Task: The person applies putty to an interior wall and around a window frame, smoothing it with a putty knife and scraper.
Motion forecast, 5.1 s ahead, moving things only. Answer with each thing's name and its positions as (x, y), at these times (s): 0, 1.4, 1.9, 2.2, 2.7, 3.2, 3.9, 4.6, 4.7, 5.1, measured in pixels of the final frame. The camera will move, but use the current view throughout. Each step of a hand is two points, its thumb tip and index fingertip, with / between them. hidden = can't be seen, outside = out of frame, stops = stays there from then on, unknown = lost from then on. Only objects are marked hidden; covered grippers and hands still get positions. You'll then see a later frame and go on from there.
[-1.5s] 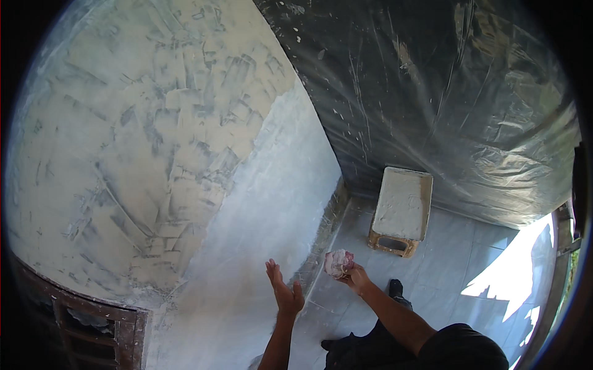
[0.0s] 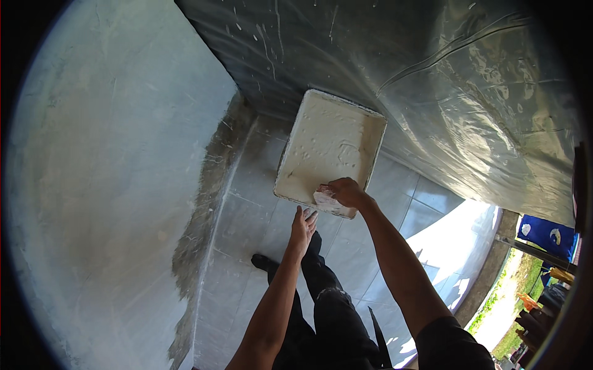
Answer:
red plastic putty scraper: (327, 198) (93, 301) hidden hidden hidden hidden (65, 343) hidden (87, 357) (91, 359)
left hand: (297, 205)/(309, 209) (105, 316)/(102, 290) unknown
right hand: (332, 195)/(326, 191) (104, 317)/(83, 281) unknown

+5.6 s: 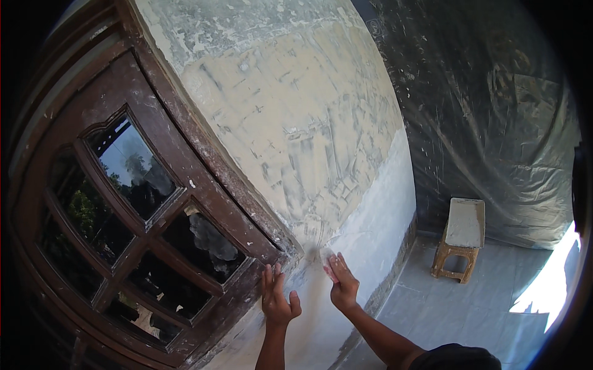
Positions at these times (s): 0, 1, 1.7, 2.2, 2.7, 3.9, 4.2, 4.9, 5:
red plastic putty scraper: (328, 263) (290, 271) (295, 259) (337, 235) (320, 259) (482, 254) (479, 250) (466, 255) (466, 255)
left hand: (292, 289)/(281, 273) (289, 290)/(280, 275) (284, 298)/(264, 281) (291, 296)/(271, 278) (291, 293)/(274, 275) (448, 262)/(447, 262) (454, 260)/(454, 263) (450, 257)/(456, 265) (449, 257)/(456, 265)
right hand: (335, 272)/(331, 259) (305, 274)/(296, 259) (305, 272)/(296, 258) (337, 251)/(336, 233) (321, 274)/(322, 253) (485, 257)/(481, 253) (483, 251)/(481, 250) (472, 253)/(466, 253) (472, 252)/(465, 252)

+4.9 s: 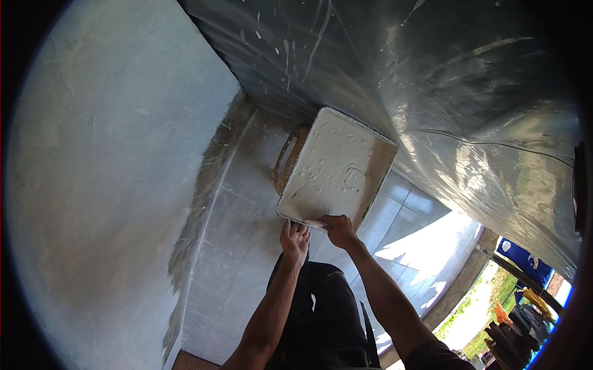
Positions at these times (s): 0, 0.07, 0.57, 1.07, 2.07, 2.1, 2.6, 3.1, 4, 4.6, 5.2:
red plastic putty scraper: (317, 224) (317, 224) (341, 219) (372, 207) outside outside (60, 43) hidden hidden hidden hidden
left hand: (285, 220)/(300, 219) (284, 220)/(300, 219) (287, 218)/(297, 223) (293, 202)/(298, 209) (121, 251)/(93, 219) (113, 250)/(90, 220) (96, 254)/(90, 232) (92, 261)/(85, 242) (95, 258)/(88, 240) (94, 266)/(89, 251) unknown
right hand: (329, 225)/(318, 218) (329, 224)/(318, 218) (347, 223)/(340, 218) (380, 216)/(372, 204) (212, 24)/outside outside unknown

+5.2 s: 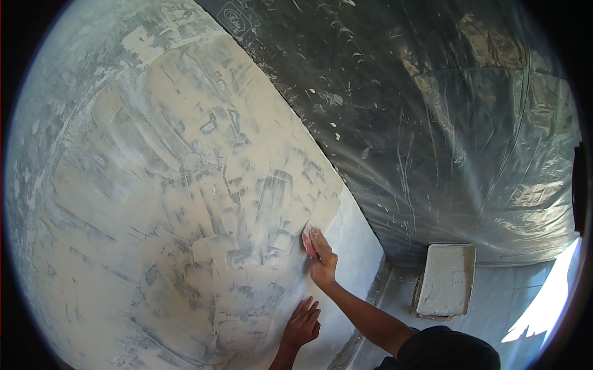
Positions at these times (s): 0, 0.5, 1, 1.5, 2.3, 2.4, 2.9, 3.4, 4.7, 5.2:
red plastic putty scraper: (310, 240) (314, 268) (309, 267) (345, 202) (327, 208) (299, 248) (293, 292) (347, 223) (434, 313) (439, 311)
right hand: (317, 256)/(311, 234) (320, 281)/(311, 266) (315, 280)/(310, 268) (345, 217)/(344, 197) (329, 228)/(327, 205) (307, 265)/(300, 243) (301, 305)/(293, 287) (346, 238)/(348, 218) (440, 314)/(437, 313) (447, 313)/(440, 309)

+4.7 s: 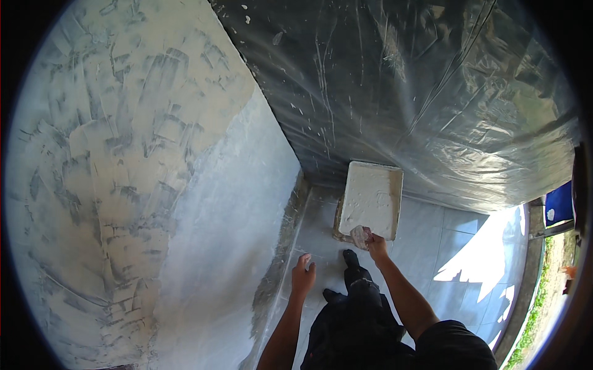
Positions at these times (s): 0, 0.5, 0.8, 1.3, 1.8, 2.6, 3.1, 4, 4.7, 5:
red plastic putty scraper: (361, 237) (367, 236) (362, 241) (363, 239) (384, 217) (386, 194) (368, 192) (201, 217) (212, 171) (234, 157)
left hand: (313, 263)/(309, 255) (358, 255)/(359, 257) (346, 240)/(354, 247) (345, 242)/(352, 248) (347, 237)/(348, 241) (317, 227)/(321, 223) (287, 233)/(293, 222) (210, 260)/(215, 245) (217, 278)/(221, 265) (211, 295)/(211, 276)
right hand: (368, 238)/(364, 238) (375, 239)/(368, 234) (371, 242)/(363, 238) (370, 237)/(364, 234) (395, 218)/(388, 215) (392, 200)/(386, 186) (371, 199)/(368, 183) (204, 227)/(198, 208) (220, 184)/(212, 162) (236, 173)/(235, 150)

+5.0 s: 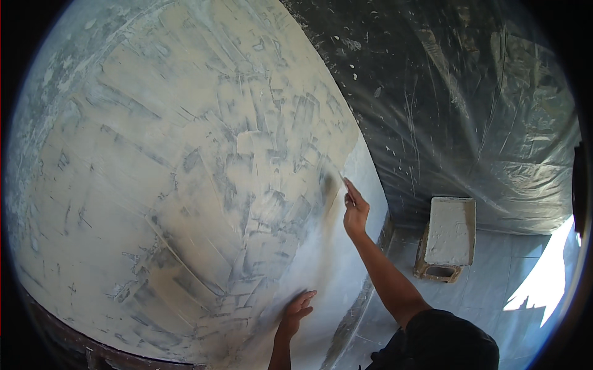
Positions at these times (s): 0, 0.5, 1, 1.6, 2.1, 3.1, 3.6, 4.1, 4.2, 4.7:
red plastic putty scraper: (347, 187) (336, 205) (301, 256) (309, 273) (328, 218) (298, 273) (300, 272) (335, 227) (318, 237) (386, 243)
left hand: (312, 308)/(313, 293) (310, 312)/(314, 295) (311, 316)/(313, 305) (298, 322)/(302, 309) (300, 322)/(305, 310) (292, 336)/(302, 324) (295, 341)/(304, 331) (313, 326)/(316, 318) (322, 320)/(325, 313) (374, 280)/(376, 273)
right hand: (347, 200)/(348, 181) (338, 223)/(336, 200) (308, 269)/(302, 250) (314, 284)/(307, 269) (326, 236)/(329, 211) (300, 281)/(297, 265) (303, 287)/(302, 268) (331, 242)/(332, 227) (318, 245)/(322, 229) (390, 248)/(388, 239)

